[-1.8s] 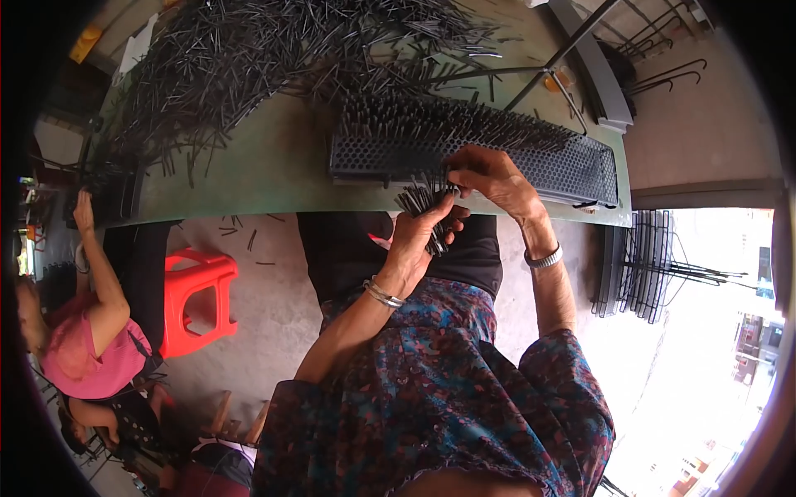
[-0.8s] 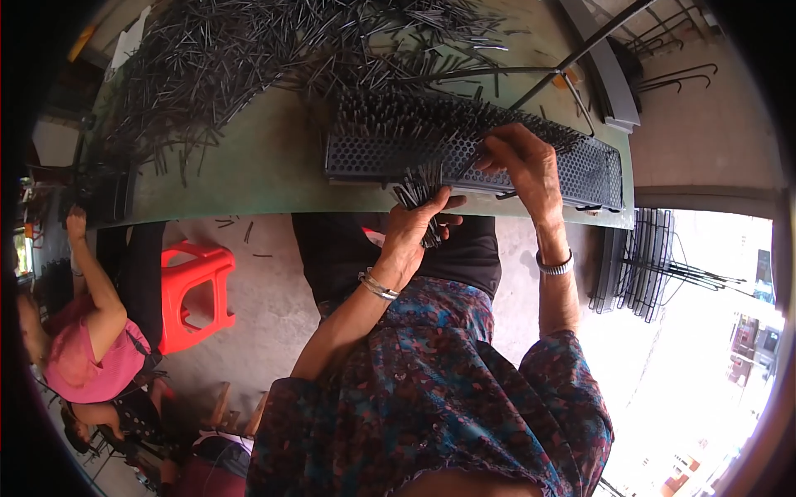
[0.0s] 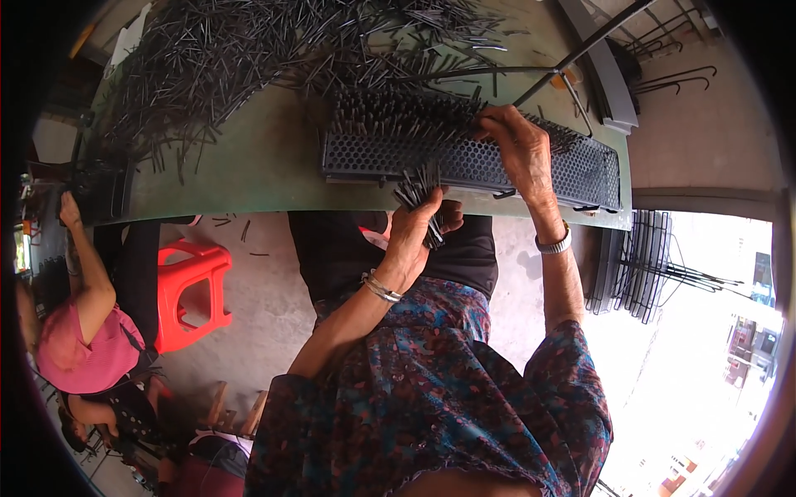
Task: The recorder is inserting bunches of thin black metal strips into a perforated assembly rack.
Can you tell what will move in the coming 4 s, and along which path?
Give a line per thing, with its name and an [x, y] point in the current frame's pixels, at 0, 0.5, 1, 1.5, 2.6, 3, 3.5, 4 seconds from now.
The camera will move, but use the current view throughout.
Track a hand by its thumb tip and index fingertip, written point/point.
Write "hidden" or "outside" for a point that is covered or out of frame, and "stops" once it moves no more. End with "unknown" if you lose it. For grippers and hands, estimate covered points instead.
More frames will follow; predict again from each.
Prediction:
bundle of thin black metal strips: [423, 201] [426, 204] [425, 204] [425, 203] [434, 204] [434, 205] [440, 205] [444, 210]
left hand: [438, 190]/[444, 190] [441, 193]/[449, 195] [440, 191]/[449, 194] [442, 189]/[450, 189] [457, 193]/[464, 188] [464, 199]/[469, 191] [458, 189]/[466, 189] [455, 190]/[468, 191]
right hand: [488, 121]/[483, 117] [484, 118]/[480, 110] [473, 137]/[468, 121] [477, 137]/[471, 122] [463, 173]/[461, 175] [469, 176]/[466, 173] [518, 133]/[517, 124] [506, 126]/[506, 118]

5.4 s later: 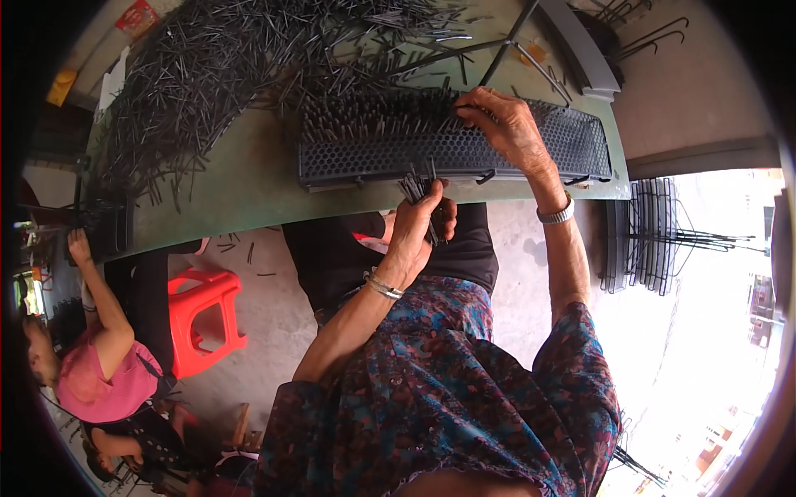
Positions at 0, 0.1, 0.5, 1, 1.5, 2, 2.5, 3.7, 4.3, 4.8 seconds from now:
right hand: [463, 113]/[462, 104] [465, 114]/[463, 102] [460, 119]/[457, 109] [457, 125]/[451, 114] [459, 126]/[455, 114] [461, 120]/[456, 108] [468, 117]/[465, 102] [514, 117]/[512, 110] [495, 119]/[493, 109] [483, 128]/[486, 111]

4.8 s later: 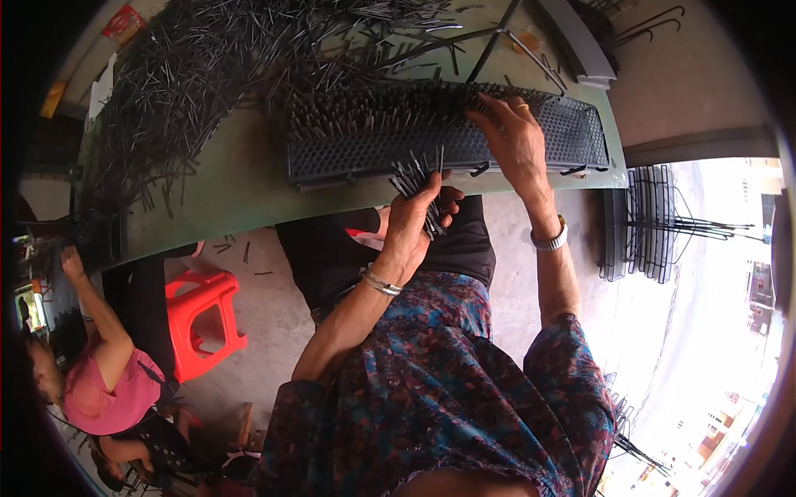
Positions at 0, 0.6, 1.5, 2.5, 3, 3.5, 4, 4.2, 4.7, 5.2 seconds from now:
bundle of thin black metal strips: [420, 188] [428, 186] [418, 192] [428, 190] [442, 195] [447, 194] [436, 200] [436, 196] [434, 195] [441, 191]
left hand: [436, 171]/[449, 177] [450, 174]/[461, 180] [433, 173]/[444, 178] [447, 175]/[459, 180] [466, 182]/[471, 184] [470, 185]/[475, 193] [446, 176]/[459, 179] [442, 175]/[455, 175] [447, 171]/[459, 179] [463, 177]/[471, 185]
right hand: [475, 119]/[478, 102] [485, 143]/[478, 142] [512, 109]/[507, 104] [483, 130]/[489, 111] [475, 172]/[472, 169] [488, 163]/[481, 163] [537, 112]/[534, 109] [531, 110]/[528, 104] [512, 112]/[509, 97] [485, 137]/[485, 122]

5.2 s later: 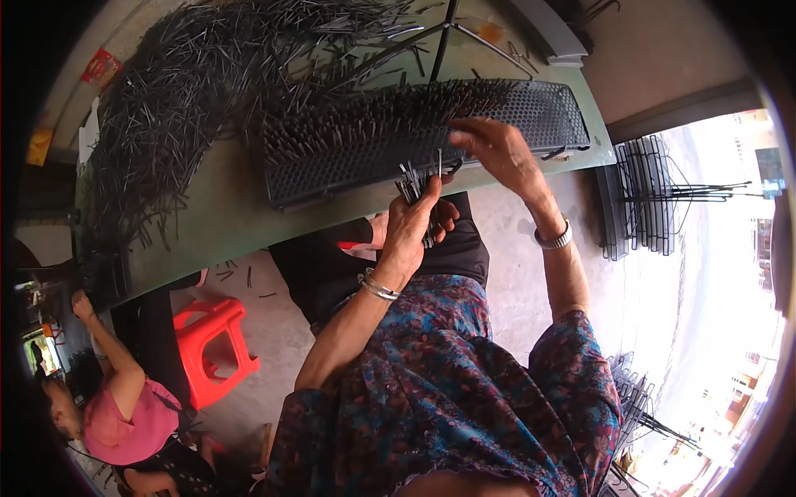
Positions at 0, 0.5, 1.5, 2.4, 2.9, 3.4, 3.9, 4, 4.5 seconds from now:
bundle of thin black metal strips: [419, 195] [417, 196] [417, 193] [437, 199] [423, 198] [423, 197] [426, 196] stops
left hand: [438, 177]/[450, 184] [438, 173]/[450, 185] [429, 179]/[442, 183] [464, 189]/[472, 189] [429, 178]/[444, 180] [430, 179]/[447, 181] [439, 181]/[454, 186] [441, 181]/[454, 186] [448, 181]/[458, 188]
right hand: [455, 135]/[454, 120] [470, 146]/[466, 145] [465, 110]/[460, 103] [464, 163]/[460, 166] [513, 94]/[511, 88] [510, 87]/[506, 82] [505, 96]/[498, 90] [507, 94]/[499, 88] [500, 94]/[495, 89]

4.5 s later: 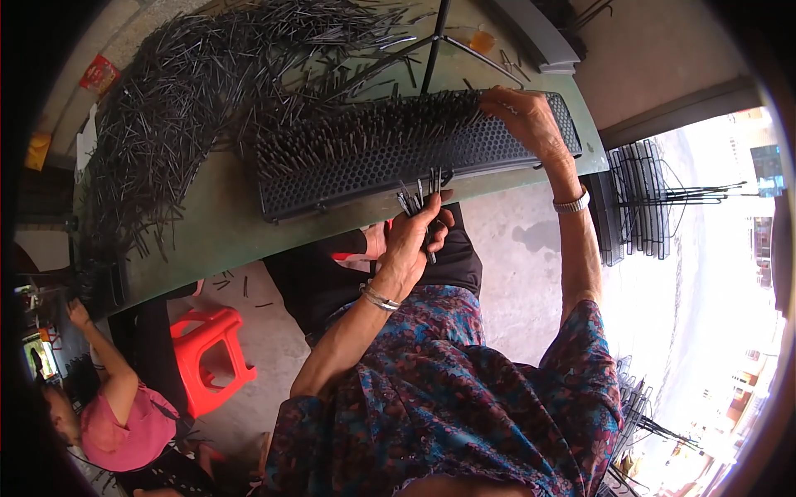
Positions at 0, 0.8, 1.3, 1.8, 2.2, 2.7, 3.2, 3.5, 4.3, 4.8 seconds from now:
bundle of thin black metal strips: [422, 206] [431, 212] [431, 209] [420, 208] [424, 208] [425, 208] [427, 202] [430, 199] [442, 192] [455, 194]
left hand: [438, 192]/[449, 199] [448, 194]/[459, 196] [452, 199]/[459, 208] [430, 184]/[446, 193] [432, 183]/[449, 191] [433, 187]/[448, 189] [436, 186]/[450, 193] [440, 186]/[454, 194] [461, 183]/[469, 190] [481, 186]/[483, 191]
right hand: [489, 103]/[485, 99] [449, 176]/[446, 175] [455, 176]/[449, 175] [501, 106]/[495, 102] [494, 103]/[489, 98] [494, 102]/[489, 98] [475, 121]/[469, 111] [481, 113]/[476, 102] [482, 127]/[486, 108] [483, 172]/[482, 171]

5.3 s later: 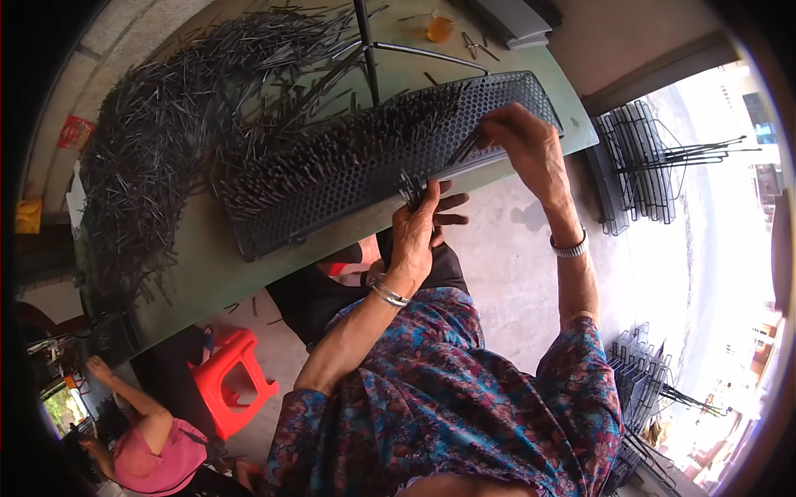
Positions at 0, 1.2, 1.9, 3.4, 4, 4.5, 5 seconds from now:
bundle of thin black metal strips: [417, 195] [423, 201] [423, 199] [433, 202] [430, 197] [420, 195] [433, 207]
left hand: [433, 180]/[447, 187] [434, 194]/[449, 195] [438, 189]/[455, 194] [454, 196]/[470, 198] [454, 189]/[472, 195] [439, 182]/[460, 189] [446, 195]/[459, 203]
right hand: [491, 127]/[486, 123] [459, 114]/[456, 104] [469, 112]/[465, 100] [460, 176]/[455, 174] [462, 174]/[457, 172] [478, 149]/[472, 148] [476, 99]/[475, 94]

